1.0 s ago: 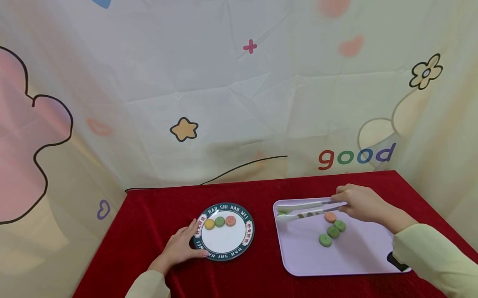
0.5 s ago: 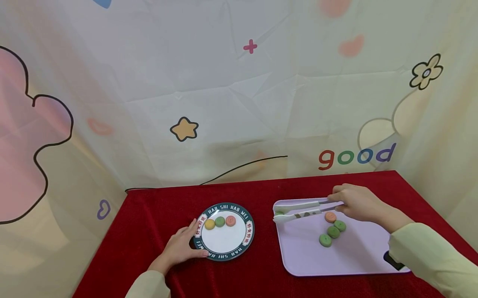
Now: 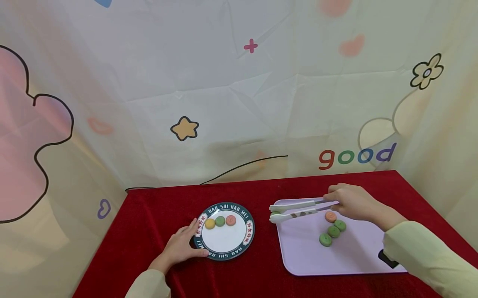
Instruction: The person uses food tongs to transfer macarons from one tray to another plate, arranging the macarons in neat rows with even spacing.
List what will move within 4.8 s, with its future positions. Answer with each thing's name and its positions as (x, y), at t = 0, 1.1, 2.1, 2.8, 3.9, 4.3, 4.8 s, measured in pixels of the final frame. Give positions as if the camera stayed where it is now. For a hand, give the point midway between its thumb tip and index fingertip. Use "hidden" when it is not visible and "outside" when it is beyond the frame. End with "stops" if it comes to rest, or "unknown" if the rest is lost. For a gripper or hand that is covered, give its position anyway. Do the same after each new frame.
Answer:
white food tongs: (305, 209) (294, 209) (282, 207) (273, 206) (266, 209) stops
green macaron: (276, 214) (266, 216) (253, 213) (246, 212) (241, 215) stops
right hand: (324, 202) (312, 203) (299, 199) (290, 199) (282, 200) stops

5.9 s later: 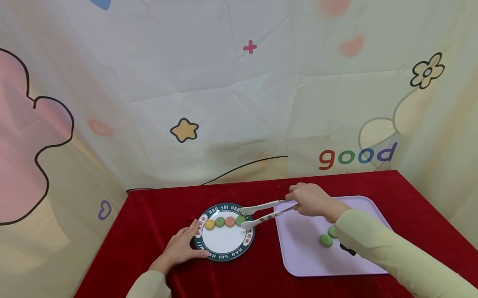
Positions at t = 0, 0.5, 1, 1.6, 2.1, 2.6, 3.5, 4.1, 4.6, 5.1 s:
white food tongs: (273, 209) (278, 209) (284, 209) (293, 212) (299, 214) (307, 216) (316, 221) (325, 226) (335, 228) (342, 231)
right hand: (289, 201) (294, 201) (300, 201) (308, 203) (315, 206) (322, 210) (332, 216) (343, 220) (352, 224) (359, 227)

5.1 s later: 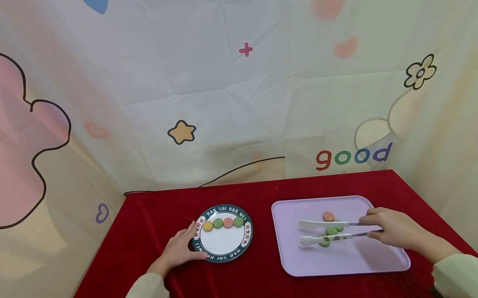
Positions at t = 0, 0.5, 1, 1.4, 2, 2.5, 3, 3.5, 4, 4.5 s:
white food tongs: (339, 231) (346, 233) (351, 234) (354, 234) (356, 234) (356, 233) (356, 232) (356, 229) (353, 223) (345, 220)
green macaron: (323, 242) (323, 242) (323, 242) (323, 242) (323, 242) (322, 235) (321, 233) (321, 230) (319, 225) (310, 223)
right hand: (356, 226) (362, 230) (368, 231) (372, 231) (374, 230) (374, 229) (374, 229) (374, 225) (371, 220) (362, 217)

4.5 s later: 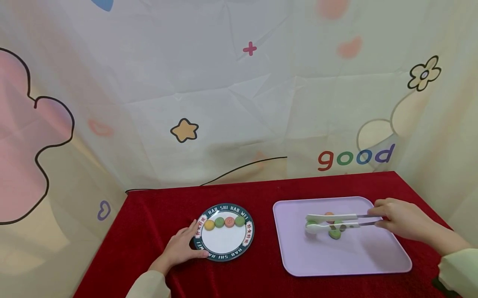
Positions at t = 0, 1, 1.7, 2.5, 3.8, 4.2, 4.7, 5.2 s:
white food tongs: (347, 221) (325, 215) (312, 213) (296, 214) (273, 216) (268, 218) (260, 220) (253, 221)
green macaron: (312, 223) (293, 218) (280, 216) (265, 219) (245, 224) (240, 227) (233, 229) (227, 230)
right hand: (364, 217) (343, 210) (329, 207) (314, 206) (290, 208) (285, 208) (278, 210) (272, 211)

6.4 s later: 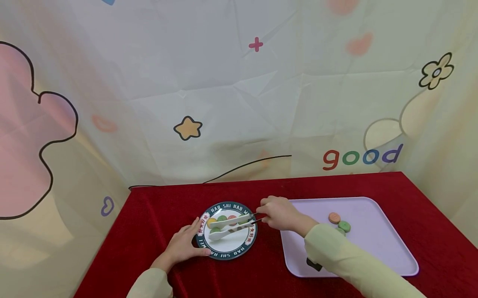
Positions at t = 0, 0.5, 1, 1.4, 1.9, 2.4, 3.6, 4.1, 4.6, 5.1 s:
white food tongs: (243, 223) (240, 223) (238, 224) (239, 224) (240, 225) (244, 226) (254, 228) (259, 228) (262, 228) (265, 226)
right hand: (261, 212) (257, 213) (257, 213) (257, 214) (260, 215) (263, 215) (273, 216) (278, 217) (281, 217) (284, 216)

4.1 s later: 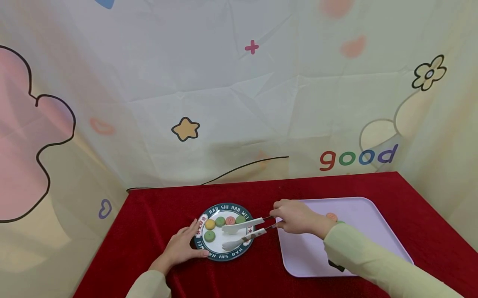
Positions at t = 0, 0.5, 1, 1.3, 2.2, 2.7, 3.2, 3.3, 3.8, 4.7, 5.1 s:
white food tongs: (256, 228) (259, 228) (262, 226) (266, 226) (279, 225) (289, 224) (297, 224) (298, 225) (306, 223) (321, 222) (328, 222)
right hand: (275, 218) (279, 218) (281, 217) (285, 215) (301, 215) (308, 215) (315, 216) (317, 216) (322, 216) (339, 215) (346, 216)

